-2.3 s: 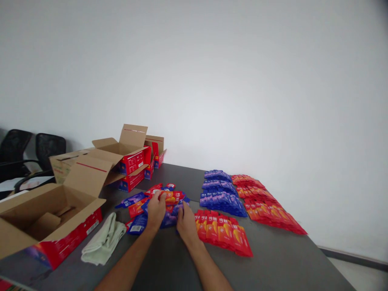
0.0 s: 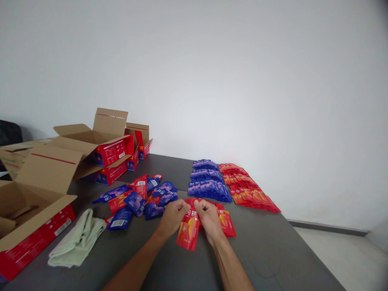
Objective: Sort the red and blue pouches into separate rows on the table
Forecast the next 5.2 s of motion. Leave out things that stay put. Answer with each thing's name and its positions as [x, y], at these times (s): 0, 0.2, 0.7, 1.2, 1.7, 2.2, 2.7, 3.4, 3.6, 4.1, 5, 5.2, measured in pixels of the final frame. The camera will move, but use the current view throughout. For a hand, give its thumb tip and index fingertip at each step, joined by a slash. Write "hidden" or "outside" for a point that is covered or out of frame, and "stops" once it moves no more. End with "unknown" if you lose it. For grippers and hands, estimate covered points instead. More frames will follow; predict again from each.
red pouch: [189, 227] [188, 218] [197, 201] [205, 215] hidden hidden hidden hidden hidden hidden hidden hidden
row of overlapping red pouches: [221, 221] [221, 221] [221, 221] [215, 219] [210, 217] [207, 217] [209, 218] [209, 218] [209, 218] [208, 217] [221, 219] [232, 222]
left hand: [189, 206]/[188, 213] [185, 201]/[185, 207] [197, 205]/[191, 197] [205, 214]/[206, 214] [208, 242]/[205, 209] [207, 241]/[204, 210] [171, 207]/[171, 196] [155, 203]/[160, 195] [170, 218]/[178, 198] [204, 241]/[206, 209] [227, 237]/[225, 216] [240, 240]/[237, 218]
right hand: [197, 202]/[199, 213] [194, 205]/[196, 214] [217, 198]/[213, 197] [226, 221]/[221, 215] [216, 230]/[217, 211] [215, 239]/[214, 212] [185, 209]/[182, 196] [167, 214]/[165, 203] [177, 220]/[176, 201] [212, 238]/[216, 210] [231, 239]/[232, 216] [244, 241]/[244, 219]

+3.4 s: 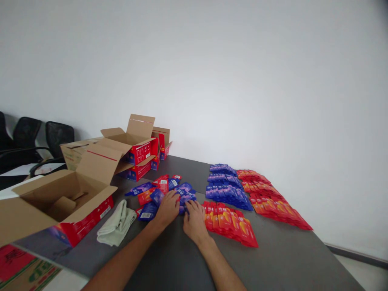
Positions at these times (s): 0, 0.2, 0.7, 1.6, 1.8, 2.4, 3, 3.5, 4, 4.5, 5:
row of overlapping red pouches: [227, 222] [227, 222] [228, 222] [241, 226] [253, 231] [280, 239] [296, 242] [300, 243] [306, 244] [302, 243] [302, 243]
left hand: [178, 201]/[182, 195] [191, 217]/[199, 199] [225, 245]/[226, 214] [249, 246]/[246, 223] [264, 252]/[259, 227] [296, 261]/[290, 236] [319, 265]/[308, 238] [333, 273]/[313, 236] [282, 248]/[271, 221] [211, 218]/[207, 202] [178, 194]/[179, 193]
right hand: [189, 213]/[186, 202] [198, 220]/[197, 202] [233, 244]/[237, 216] [253, 249]/[254, 225] [267, 254]/[268, 230] [301, 264]/[298, 239] [323, 266]/[317, 241] [330, 272]/[319, 239] [287, 244]/[281, 220] [223, 222]/[223, 205] [204, 212]/[203, 201]

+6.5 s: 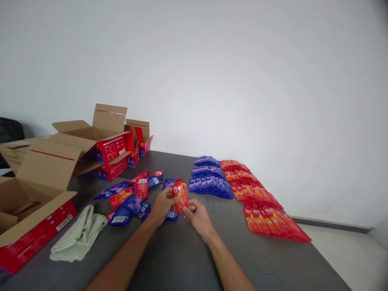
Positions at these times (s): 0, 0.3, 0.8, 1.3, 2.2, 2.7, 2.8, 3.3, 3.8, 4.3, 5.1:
red pouch: [180, 196] [186, 196] [185, 205] [188, 219] [197, 224] [193, 215] [193, 215] [190, 212] [196, 202] [197, 203] [194, 225]
red pouch: [142, 187] [142, 187] [142, 187] [142, 187] [142, 187] [142, 187] [142, 187] [142, 187] [143, 185] [150, 187] [190, 202]
left hand: [181, 198]/[180, 191] [187, 208]/[186, 207] [184, 199]/[181, 203] [190, 212]/[186, 213] [197, 215]/[194, 221] [192, 226]/[197, 213] [192, 227]/[197, 215] [174, 199]/[177, 194] [148, 195]/[146, 188] [157, 192]/[157, 190] [181, 194]/[181, 190]
right hand: [184, 206]/[184, 205] [188, 206]/[191, 208] [187, 208]/[188, 216] [194, 202]/[195, 210] [200, 199]/[199, 206] [197, 224]/[191, 207] [198, 227]/[191, 209] [189, 215]/[186, 202] [186, 214]/[181, 204] [188, 214]/[183, 205] [190, 204]/[189, 209]

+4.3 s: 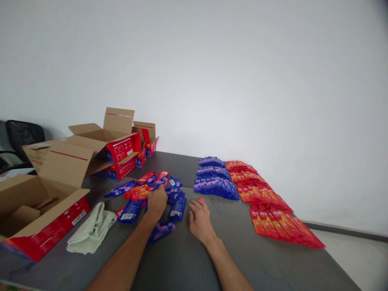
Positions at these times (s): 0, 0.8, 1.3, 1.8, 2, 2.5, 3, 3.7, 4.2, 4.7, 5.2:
red pouch: [202, 203] [198, 224] [198, 224] [201, 217] [202, 214] [214, 217] [224, 212] [219, 219] [229, 223] stops
red pouch: [156, 187] [195, 202] [194, 200] [195, 212] [196, 213] [205, 212] [217, 212] [213, 214] [217, 218] stops
red pouch: hidden hidden hidden hidden hidden [141, 195] [141, 195] [141, 195] [141, 195] [130, 194] [142, 190]
left hand: [163, 191]/[163, 189] [186, 194]/[186, 190] [192, 203]/[188, 194] [190, 215]/[196, 213] [193, 218]/[199, 218] [213, 231]/[215, 220] [229, 235]/[228, 221] [220, 238]/[220, 218] [178, 215]/[182, 207] [143, 194]/[147, 187] [141, 192]/[143, 188]
right hand: [193, 213]/[188, 205] [195, 203]/[194, 209] [195, 207]/[196, 212] unknown

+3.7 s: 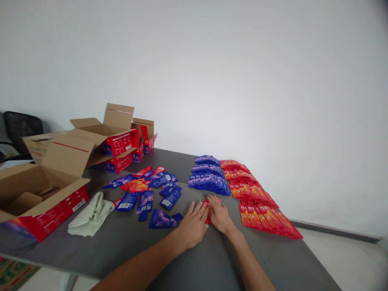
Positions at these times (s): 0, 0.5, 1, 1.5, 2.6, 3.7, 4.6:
red pouch: [209, 212] [219, 215] [219, 215] [219, 215] [219, 215] [219, 215] [214, 208]
red pouch: [138, 188] [138, 188] [127, 186] [139, 183] [182, 187] [177, 204] [199, 207]
left hand: [208, 226]/[210, 210] [172, 206]/[176, 199] [140, 186]/[144, 181] [138, 184]/[140, 181] [184, 201]/[183, 193] [178, 189]/[177, 194] [195, 207]/[194, 200]
right hand: [212, 210]/[207, 199] [179, 203]/[173, 195] [151, 200]/[148, 191] [152, 197]/[149, 191] [185, 196]/[184, 200] [180, 197]/[181, 202] [215, 206]/[210, 203]

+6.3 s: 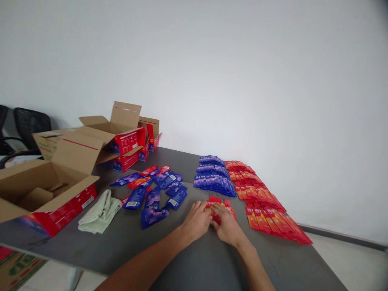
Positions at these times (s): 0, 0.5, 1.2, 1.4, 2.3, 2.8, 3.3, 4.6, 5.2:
red pouch: [229, 208] [231, 217] [231, 217] [231, 217] [231, 217] [231, 217] [231, 217] [230, 210] [230, 208]
red pouch: [212, 203] [213, 210] [213, 210] [213, 210] [213, 210] [213, 210] [213, 210] [213, 211] [211, 206]
red pouch: [125, 200] [125, 200] [137, 200] [143, 198] [172, 188] [193, 188] [191, 190] [207, 208] [205, 205]
left hand: [211, 217]/[215, 213] [161, 197]/[166, 192] [155, 197]/[158, 193] [145, 196]/[148, 191] [170, 195]/[172, 194] [190, 199]/[190, 196] [189, 199]/[187, 187] [209, 221]/[210, 211] [206, 216]/[206, 206]
right hand: [214, 222]/[210, 207] [173, 204]/[168, 198] [161, 204]/[156, 196] [162, 207]/[155, 195] [173, 189]/[167, 192] [198, 191]/[194, 190] [192, 198]/[191, 195] [221, 224]/[218, 212] [214, 214]/[213, 204]

